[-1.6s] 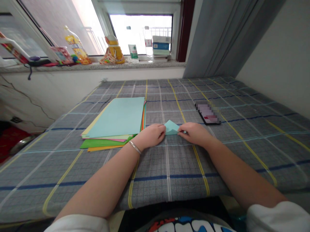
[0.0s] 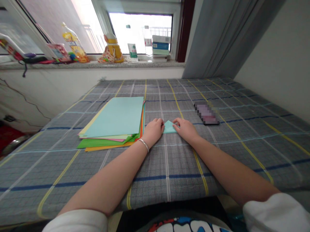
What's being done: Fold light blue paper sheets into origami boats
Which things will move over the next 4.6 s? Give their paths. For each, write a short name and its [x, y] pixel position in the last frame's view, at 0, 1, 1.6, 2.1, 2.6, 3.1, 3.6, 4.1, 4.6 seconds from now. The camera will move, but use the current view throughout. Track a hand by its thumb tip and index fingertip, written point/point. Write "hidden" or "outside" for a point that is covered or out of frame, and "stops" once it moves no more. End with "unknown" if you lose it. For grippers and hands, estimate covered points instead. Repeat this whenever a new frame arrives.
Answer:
light blue folded origami paper: [169, 128] [175, 128] [175, 129] [174, 127] [175, 129] [175, 129] [175, 128] [167, 127] [165, 128]
left hand: [163, 126]/[163, 125] [172, 129]/[173, 121] stops
right hand: [174, 125]/[173, 124] [178, 126]/[181, 129] [182, 129]/[188, 133] [173, 129]/[178, 127] [178, 132]/[183, 131] [183, 132]/[189, 133] [178, 125]/[177, 125] [170, 131]/[172, 131] [169, 132]/[172, 130]

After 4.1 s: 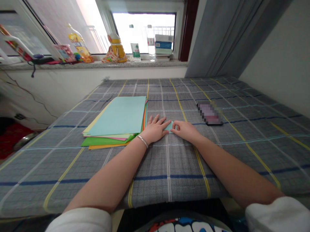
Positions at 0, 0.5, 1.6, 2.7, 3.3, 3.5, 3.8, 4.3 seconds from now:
light blue folded origami paper: [169, 127] [167, 128] [172, 125] [170, 119] [170, 119] [171, 121] [172, 122] [174, 120]
left hand: [169, 132]/[170, 121] [158, 133]/[161, 122] [171, 126]/[170, 127] [164, 120]/[163, 121] [164, 121]/[163, 121] [170, 125]/[168, 125] [169, 124]/[167, 126] [165, 123]/[163, 124]
right hand: [172, 130]/[174, 131] [171, 132]/[174, 130] [176, 127]/[174, 126] [181, 123]/[179, 122] [178, 123]/[177, 119] [174, 125]/[173, 124] [176, 124]/[174, 123] [183, 120]/[181, 120]

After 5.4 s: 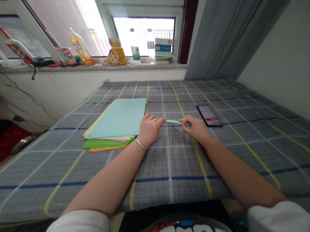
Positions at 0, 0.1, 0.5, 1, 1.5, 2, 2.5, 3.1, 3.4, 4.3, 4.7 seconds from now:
light blue folded origami paper: [172, 121] [172, 121] [170, 120] [164, 119] [166, 120] [170, 122] [173, 126] [172, 132] [171, 133] [174, 127] [171, 126]
left hand: [163, 123]/[166, 121] [161, 123]/[165, 120] [157, 121]/[161, 119] [160, 117]/[150, 106] [169, 121]/[163, 109] [172, 125]/[168, 110] [172, 128]/[174, 114] [164, 134]/[172, 116] [163, 134]/[173, 120] [164, 125]/[168, 117] [162, 125]/[168, 115]
right hand: [183, 125]/[183, 125] [183, 126]/[184, 126] [184, 126]/[186, 127] [177, 132]/[179, 132] [174, 135]/[168, 125] [173, 129]/[170, 119] [177, 127]/[172, 115] [178, 127]/[168, 123] [178, 131]/[168, 124] [182, 123]/[176, 118] [178, 125]/[173, 121]

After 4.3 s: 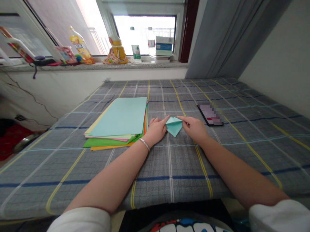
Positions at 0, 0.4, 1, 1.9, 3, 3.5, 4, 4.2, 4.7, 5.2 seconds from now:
left hand: [165, 124]/[169, 116] [162, 124]/[168, 114] [164, 127]/[172, 121] [171, 132]/[173, 123] [172, 133]/[170, 124] [173, 137]/[164, 130] [174, 133]/[166, 128] [173, 134]/[167, 126] [175, 132]/[171, 130] [171, 129]/[166, 132]
right hand: [183, 123]/[177, 117] [179, 124]/[174, 120] [179, 125]/[173, 124] [173, 135]/[174, 122] [172, 138]/[174, 126] [182, 133]/[181, 134] [178, 129]/[178, 120] [177, 128]/[177, 121] [180, 119]/[183, 123] [182, 118]/[183, 124]

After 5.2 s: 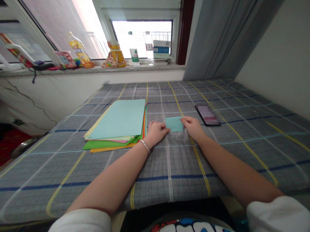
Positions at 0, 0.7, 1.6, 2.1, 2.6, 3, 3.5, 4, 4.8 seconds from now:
light blue folded origami paper: [174, 124] [171, 125] [172, 123] [172, 123] [172, 124] [170, 119] [170, 118] [174, 125] [174, 125]
left hand: [169, 129]/[165, 133] [169, 126]/[168, 128] [167, 122]/[170, 120] [171, 125]/[171, 126] [172, 127]/[173, 126] [170, 126]/[170, 126] [163, 122]/[167, 120] [163, 125]/[166, 123] [160, 125]/[163, 123]
right hand: [180, 118]/[182, 125] [175, 125]/[172, 124] [177, 123]/[173, 122] [176, 124]/[175, 124] [174, 126]/[173, 126] [175, 125]/[175, 127] [177, 122]/[177, 124] [181, 119]/[182, 119] [185, 121]/[184, 122]

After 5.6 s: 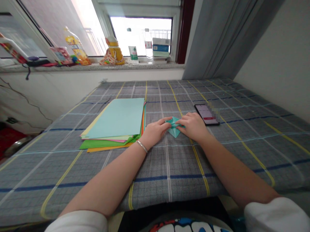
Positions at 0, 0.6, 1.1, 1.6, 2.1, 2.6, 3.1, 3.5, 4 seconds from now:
left hand: [168, 129]/[171, 128] [168, 130]/[170, 130] [168, 130]/[170, 131] [166, 130]/[168, 129] [165, 127]/[163, 127] [161, 123]/[158, 126] [157, 122]/[155, 127] [157, 125]/[154, 125] [166, 125]/[166, 120]
right hand: [177, 128]/[177, 125] [176, 128]/[178, 127] [175, 128]/[176, 127] [179, 130]/[181, 129] [183, 130]/[186, 129] [185, 123]/[188, 127] [182, 123]/[185, 127] [181, 124]/[185, 126] [174, 126]/[170, 119]

